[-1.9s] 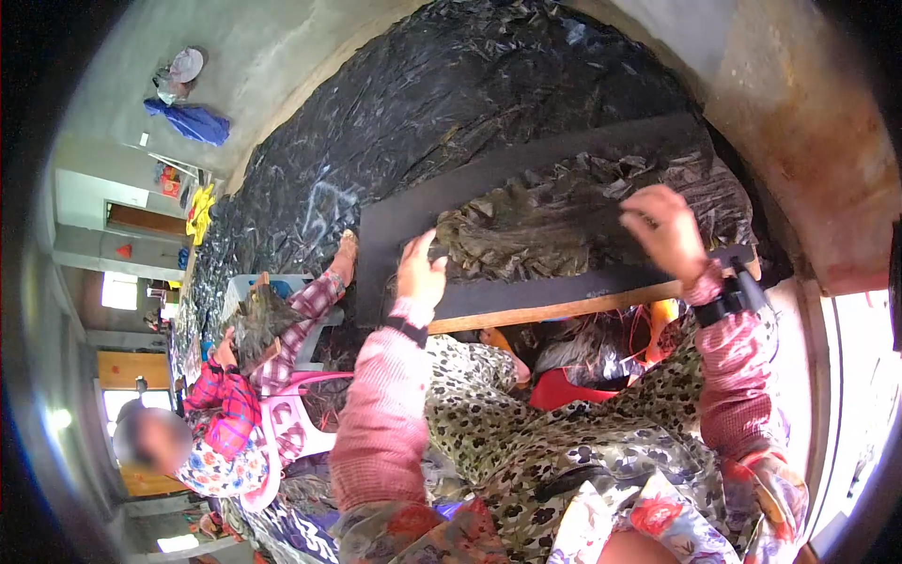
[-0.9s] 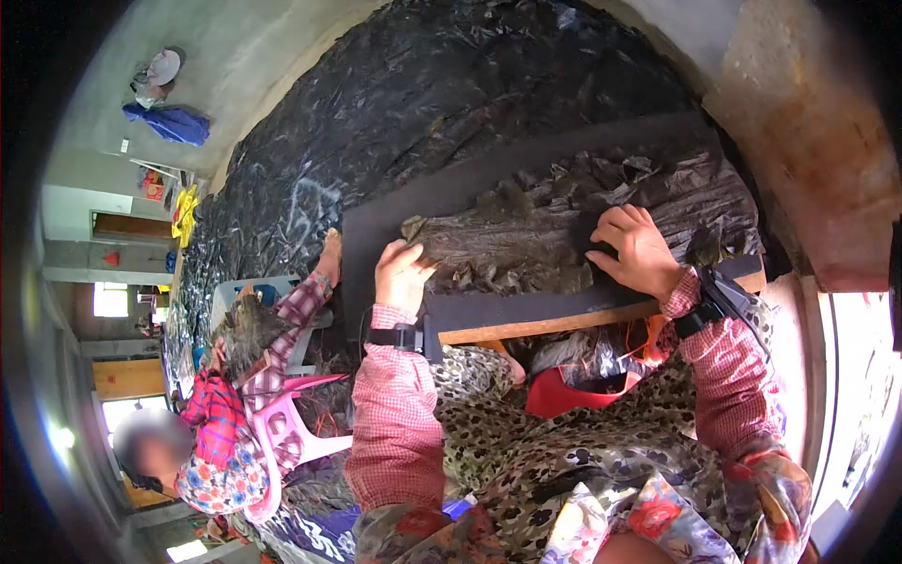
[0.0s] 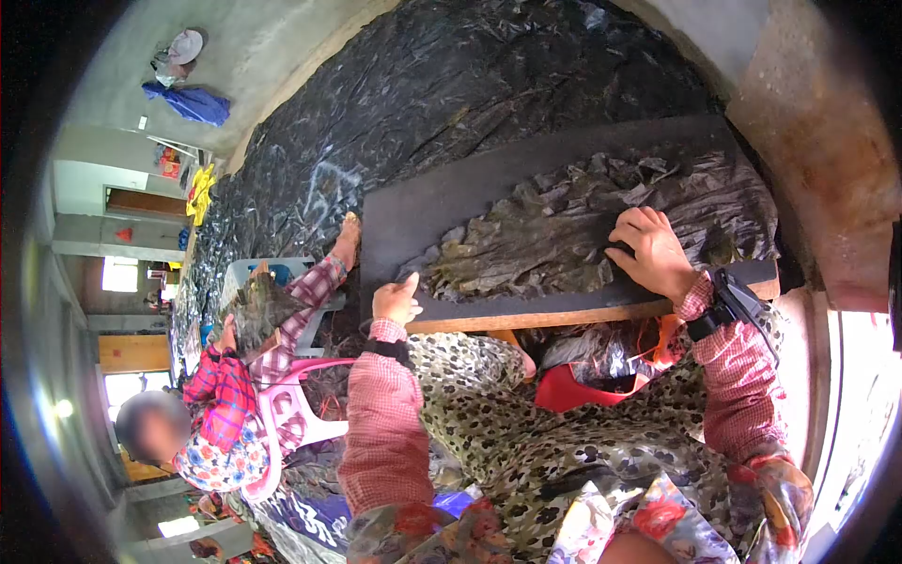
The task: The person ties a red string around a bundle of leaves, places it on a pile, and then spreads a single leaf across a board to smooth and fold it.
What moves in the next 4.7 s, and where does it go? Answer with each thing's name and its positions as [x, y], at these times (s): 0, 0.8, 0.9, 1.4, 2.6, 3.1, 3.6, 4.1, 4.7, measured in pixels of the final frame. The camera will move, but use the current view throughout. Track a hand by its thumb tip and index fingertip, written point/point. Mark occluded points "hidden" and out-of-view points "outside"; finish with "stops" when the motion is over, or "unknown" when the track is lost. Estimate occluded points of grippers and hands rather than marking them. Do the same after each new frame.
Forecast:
large dark wrinkled leaf: [589, 228] [644, 216] [647, 215] [651, 217] [654, 219] [596, 220] [595, 225] [608, 223] [606, 227]
left hand: [413, 277]/[411, 292] [608, 230]/[606, 210] [612, 252]/[613, 230] [563, 263]/[569, 235] [505, 252]/[497, 240] [446, 264]/[430, 256] [463, 273]/[459, 253] [474, 269]/[471, 253] [463, 268]/[463, 257]
right hand: [614, 252]/[618, 239] [632, 247]/[634, 234] [644, 239]/[646, 227] [640, 233]/[639, 216] [628, 239]/[630, 209] [727, 193]/[735, 183] [723, 199]/[736, 188] [711, 209]/[717, 201] [735, 202]/[736, 201]

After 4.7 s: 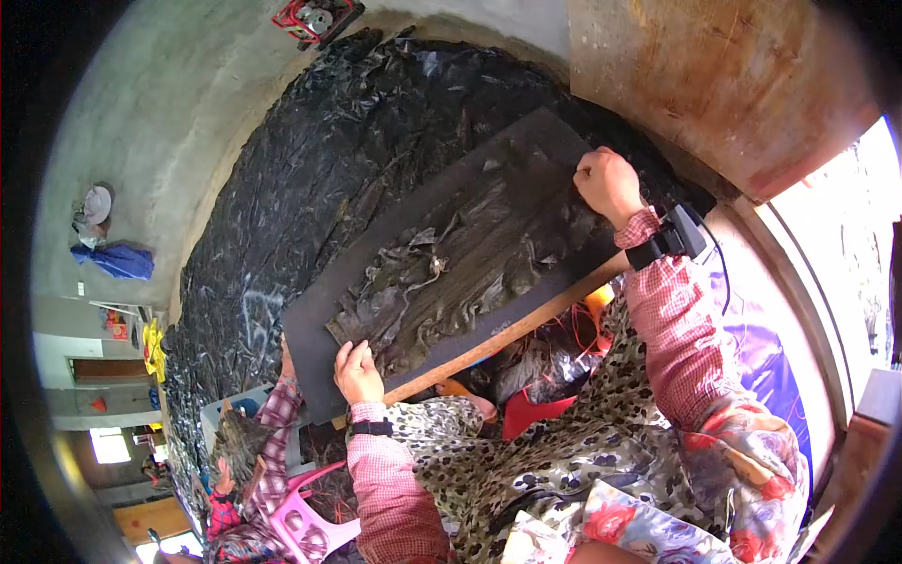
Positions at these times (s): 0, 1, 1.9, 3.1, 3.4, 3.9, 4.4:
large dark wrinkled leaf: [465, 265] [522, 235] [547, 216] [541, 222] [547, 214] [492, 227] [491, 247]
left hand: [368, 353]/[364, 343] [547, 177]/[543, 172] [542, 126]/[541, 128] [532, 135]/[531, 136] [519, 116]/[514, 108] [237, 229]/[238, 212] [250, 442]/[247, 432]
right hand: [581, 174]/[584, 172] [610, 185]/[611, 182] [615, 184]/[617, 179] [621, 182]/[620, 180] [624, 185]/[623, 184] [595, 172]/[603, 167] [618, 164]/[616, 156]

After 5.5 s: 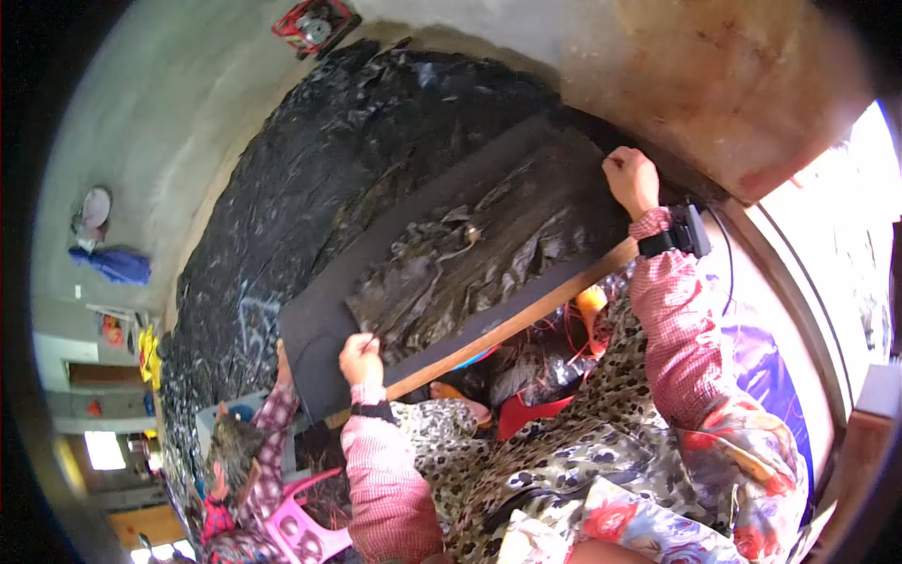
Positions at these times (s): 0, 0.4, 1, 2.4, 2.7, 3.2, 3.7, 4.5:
large dark wrinkled leaf: [488, 251] [488, 253] [500, 242] [477, 263] [475, 266] [479, 256] [472, 257] [488, 253]
left hand: [375, 340]/[371, 337] [365, 348]/[361, 342] [400, 332]/[393, 316] [302, 417]/[294, 403] [356, 363]/[346, 352] [285, 465]/[268, 446] [367, 342]/[357, 335] [422, 303]/[407, 276]
right hand: [608, 161]/[611, 162] [621, 184]/[629, 181] [632, 205]/[637, 210] [575, 229]/[578, 223] [483, 295]/[482, 290] [448, 259]/[449, 253] [442, 263]/[440, 258] [514, 221]/[509, 216]

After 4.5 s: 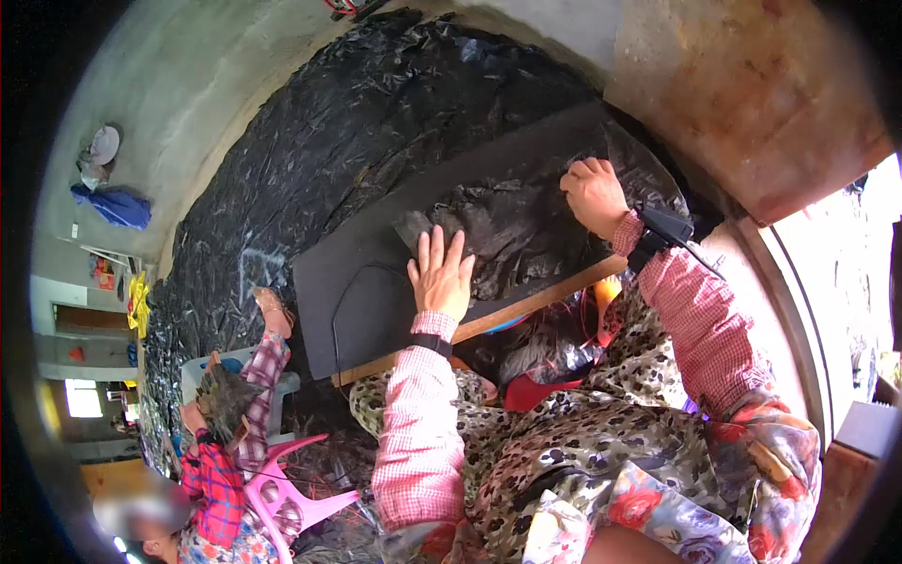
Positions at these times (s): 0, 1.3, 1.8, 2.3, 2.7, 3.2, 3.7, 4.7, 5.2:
large dark wrinkled leaf: [543, 219] [542, 210] [542, 216] [539, 220] [550, 221] [523, 229] [577, 171] [562, 201] [555, 208]
left hand: [467, 259]/[454, 230] [491, 269]/[483, 234] [440, 259]/[417, 244] [426, 267]/[409, 263] [437, 266]/[416, 262] [378, 256]/[368, 242] [594, 160]/[564, 144] [506, 272]/[518, 236] [495, 278]/[503, 251]
right hand: [571, 192]/[567, 187] [511, 196]/[513, 183] unknown

